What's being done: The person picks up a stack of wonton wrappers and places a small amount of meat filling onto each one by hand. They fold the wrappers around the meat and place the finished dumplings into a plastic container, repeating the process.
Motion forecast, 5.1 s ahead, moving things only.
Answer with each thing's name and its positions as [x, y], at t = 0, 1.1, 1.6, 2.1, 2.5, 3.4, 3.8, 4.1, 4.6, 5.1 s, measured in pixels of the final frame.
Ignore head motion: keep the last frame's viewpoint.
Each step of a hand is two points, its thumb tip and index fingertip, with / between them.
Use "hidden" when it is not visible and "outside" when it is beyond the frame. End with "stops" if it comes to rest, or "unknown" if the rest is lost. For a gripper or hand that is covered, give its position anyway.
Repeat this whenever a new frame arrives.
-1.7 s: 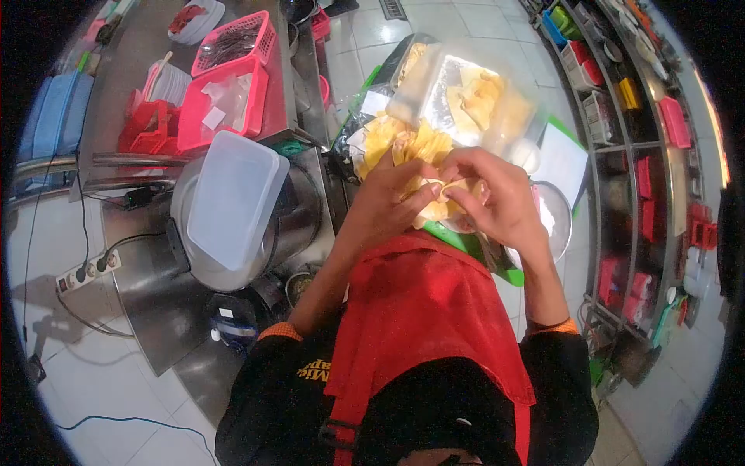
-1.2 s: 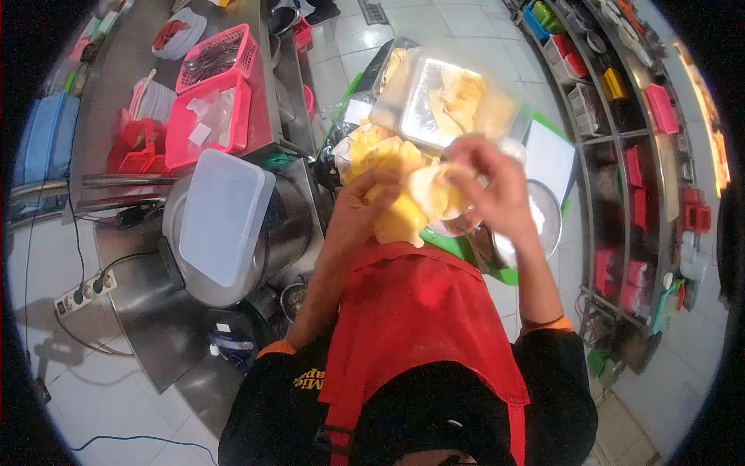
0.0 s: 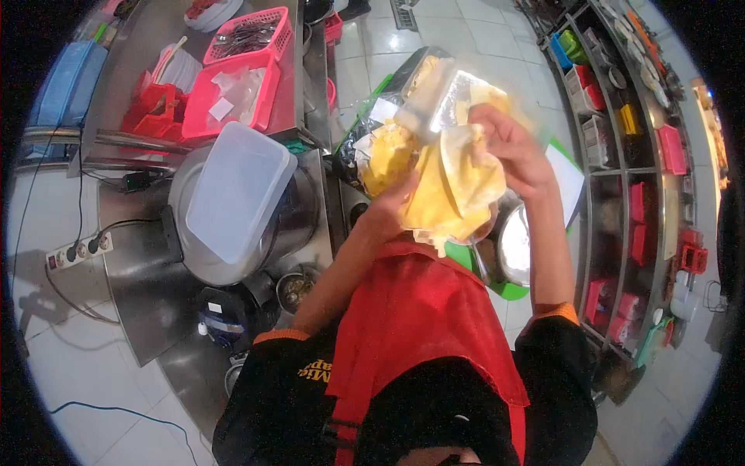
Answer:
stack of yellow wonton wrappers: [436, 210] [383, 199] [418, 212] [423, 179] [432, 204] [436, 193] [434, 194] [417, 197] [425, 197] [446, 200]
single yellow wonton wrapper: [469, 170] [468, 127] [476, 124] hidden hidden hidden hidden hidden hidden hidden
left hand: [425, 183]/[438, 167] [382, 187]/[390, 181] [429, 205]/[419, 185] [437, 212]/[433, 173] [411, 176]/[432, 172] [433, 176]/[440, 172] [437, 182]/[440, 179] [416, 181]/[421, 178] [422, 182]/[427, 182] [451, 184]/[455, 180]
right hand: [486, 148]/[472, 119] [455, 126]/[454, 107] [434, 190]/[421, 167] [444, 174]/[449, 145] [466, 191]/[445, 152] [480, 191]/[464, 172] [472, 190]/[463, 173] [555, 181]/[552, 173] [543, 183]/[541, 172] [476, 206]/[476, 181]

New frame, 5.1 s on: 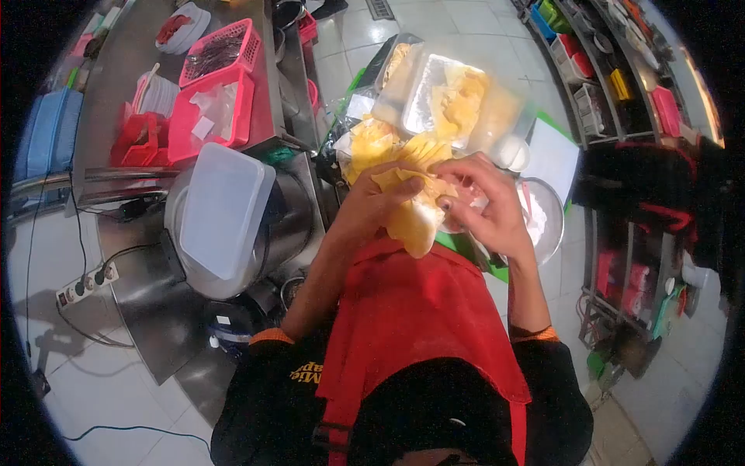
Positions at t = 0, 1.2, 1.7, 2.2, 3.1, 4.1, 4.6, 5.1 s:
stack of yellow wonton wrappers: [416, 196] [403, 174] [408, 183] [353, 181] [366, 190] [406, 207] [397, 205] [397, 198]
single yellow wonton wrapper: hidden [420, 199] [420, 207] [461, 119] [434, 113] hidden hidden hidden
left hand: [419, 179]/[425, 173] [411, 188]/[405, 176] [414, 201]/[411, 194] [336, 171]/[336, 166] [355, 189]/[347, 156] [401, 184]/[411, 165] [388, 173]/[403, 164] [395, 181]/[398, 190]
right hand: [447, 199]/[444, 172] [429, 200]/[420, 174] [424, 204]/[432, 173] [484, 109]/[484, 93] [532, 159]/[528, 154] [439, 181]/[428, 165] [430, 193]/[417, 169] [442, 186]/[419, 172]

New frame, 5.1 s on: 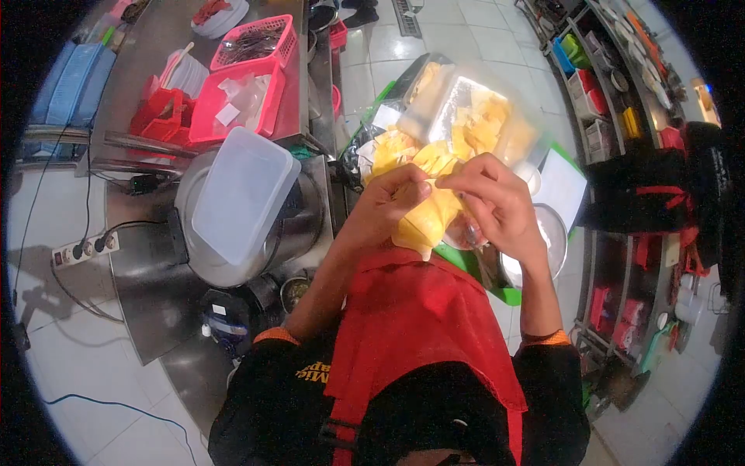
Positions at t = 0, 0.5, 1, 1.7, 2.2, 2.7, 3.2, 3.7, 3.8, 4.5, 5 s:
stack of yellow wonton wrappers: [428, 202] [430, 196] [438, 176] [414, 209] [390, 206] [393, 203] [396, 195] [377, 201] [366, 209] [350, 219] [363, 214]
pink plastic spoon: [536, 223] [536, 223] [536, 223] [536, 223] [534, 221] [538, 241] [548, 252] [494, 123] [488, 99] [473, 93] [469, 98]
left hand: [428, 185]/[428, 194] [425, 180]/[426, 188] [440, 191]/[434, 184] [410, 217]/[409, 208] [371, 201]/[375, 197] [371, 188]/[377, 174] [373, 181]/[377, 167] [346, 194]/[360, 177] [335, 202]/[348, 189] [323, 219]/[333, 207] [338, 209]/[348, 195]
right hand: [471, 195]/[453, 179] [478, 176]/[483, 154] [465, 193]/[461, 161] [435, 210]/[439, 194] [531, 221]/[538, 222] [558, 240]/[556, 243] [569, 263]/[567, 261] [531, 116]/[528, 118] [517, 90]/[515, 92] [481, 77]/[486, 76] [483, 84]/[485, 83]

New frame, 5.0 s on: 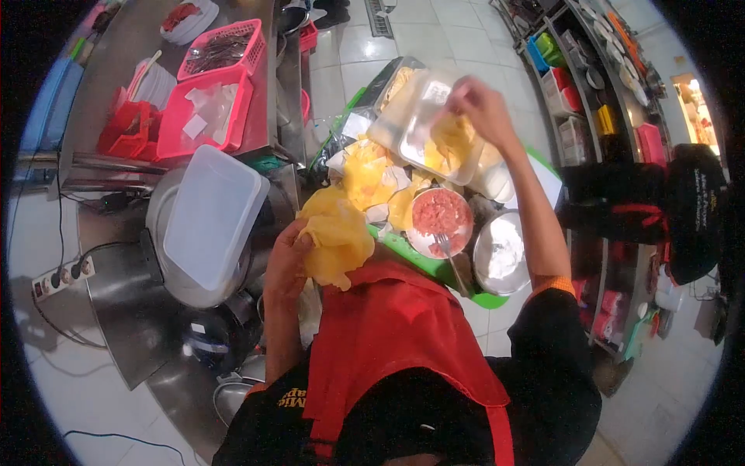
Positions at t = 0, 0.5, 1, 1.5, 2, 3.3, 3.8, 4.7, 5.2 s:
stack of yellow wonton wrappers: [335, 236] [352, 224] [423, 209] [433, 226] [356, 208] [365, 216] [370, 222] [398, 242] [401, 249]
pink plastic spoon: [443, 108] [525, 154] [518, 246] stops
single yellow wonton wrapper: hidden hidden hidden [445, 230] [479, 153] [444, 140] hidden hidden hidden
left hand: [309, 233]/[319, 217] [334, 213]/[344, 203] [428, 206]/[427, 202] [438, 219]/[438, 216] [343, 207]/[346, 199] [359, 217]/[357, 190] [352, 208]/[358, 192] [402, 254]/[407, 216] [399, 238]/[414, 213]
right hand: [458, 94]/[460, 93] [553, 153]/[556, 147] [524, 223]/[535, 206] [467, 220]/[462, 203] [506, 142]/[509, 123] [447, 199]/[446, 192] [513, 202]/[515, 196] [475, 216]/[472, 199] [439, 232]/[426, 219]

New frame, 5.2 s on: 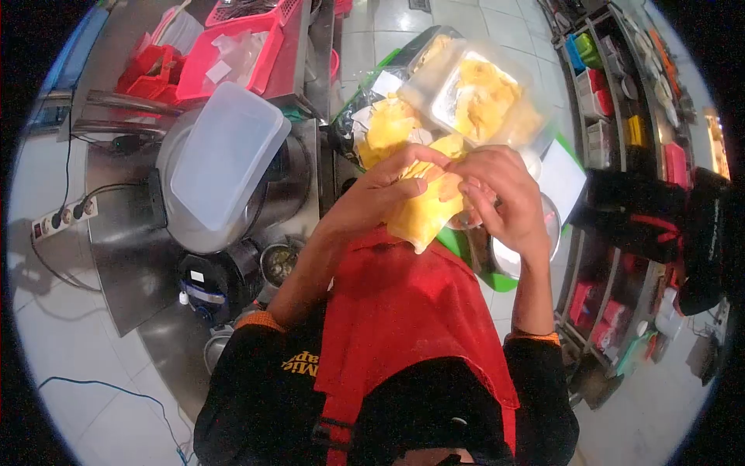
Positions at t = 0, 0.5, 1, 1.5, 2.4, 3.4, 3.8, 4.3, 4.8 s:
stack of yellow wonton wrappers: [427, 198] [438, 193] [440, 198] [443, 199] [448, 189] [407, 169] [432, 212] [433, 203] [440, 189]
single yellow wonton wrapper: hidden hidden hidden hidden [463, 207] [519, 206] [452, 181] [466, 181] [464, 180]
left hand: [427, 186]/[445, 165] [435, 178]/[452, 164] [431, 178]/[449, 179] [442, 192]/[444, 184] [453, 201]/[450, 187] [416, 176]/[417, 171] [433, 176]/[448, 166] [433, 175]/[445, 179] [422, 165]/[432, 167]
right hand: [471, 186]/[460, 168] [473, 199]/[470, 177] [487, 199]/[475, 183] [473, 208]/[475, 184] [468, 201]/[474, 174] [541, 201]/[558, 175] [480, 182]/[487, 155] [495, 174]/[506, 151] [496, 185]/[509, 163]

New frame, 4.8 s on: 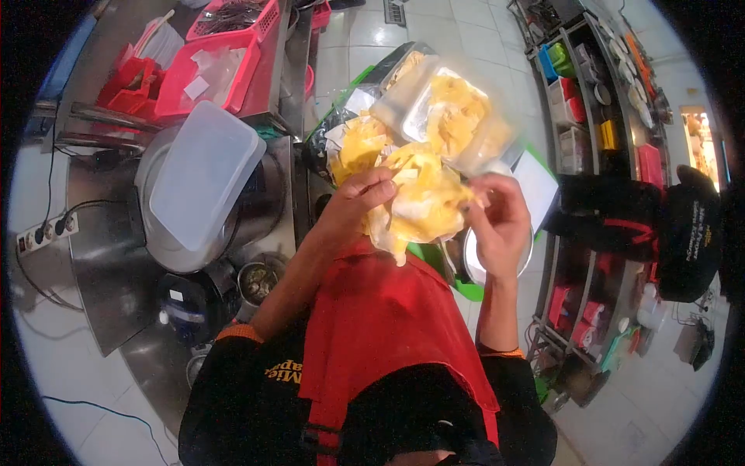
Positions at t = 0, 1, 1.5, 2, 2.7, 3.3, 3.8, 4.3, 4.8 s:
stack of yellow wonton wrappers: [410, 207] [411, 203] [417, 204] [401, 190] [359, 167] [307, 194] [298, 198] [303, 196] [361, 179]
single yellow wonton wrapper: [433, 198] [434, 211] [444, 217] [424, 209] [543, 248] [440, 104] [440, 110] [450, 113] hidden
left hand: [392, 184]/[402, 186] [404, 197]/[414, 189] [407, 197]/[412, 194] [399, 182]/[403, 180] [335, 154]/[338, 140] [291, 191]/[295, 175] [283, 196]/[288, 181] [291, 195]/[294, 180] [345, 175]/[348, 161]
right hand: [464, 202]/[476, 180] [464, 257]/[464, 253] [470, 223]/[479, 201] [452, 261]/[460, 249] [589, 259]/[617, 256] [458, 103]/[450, 89] [443, 94]/[440, 85] [486, 112]/[491, 107] [497, 248]/[501, 244]

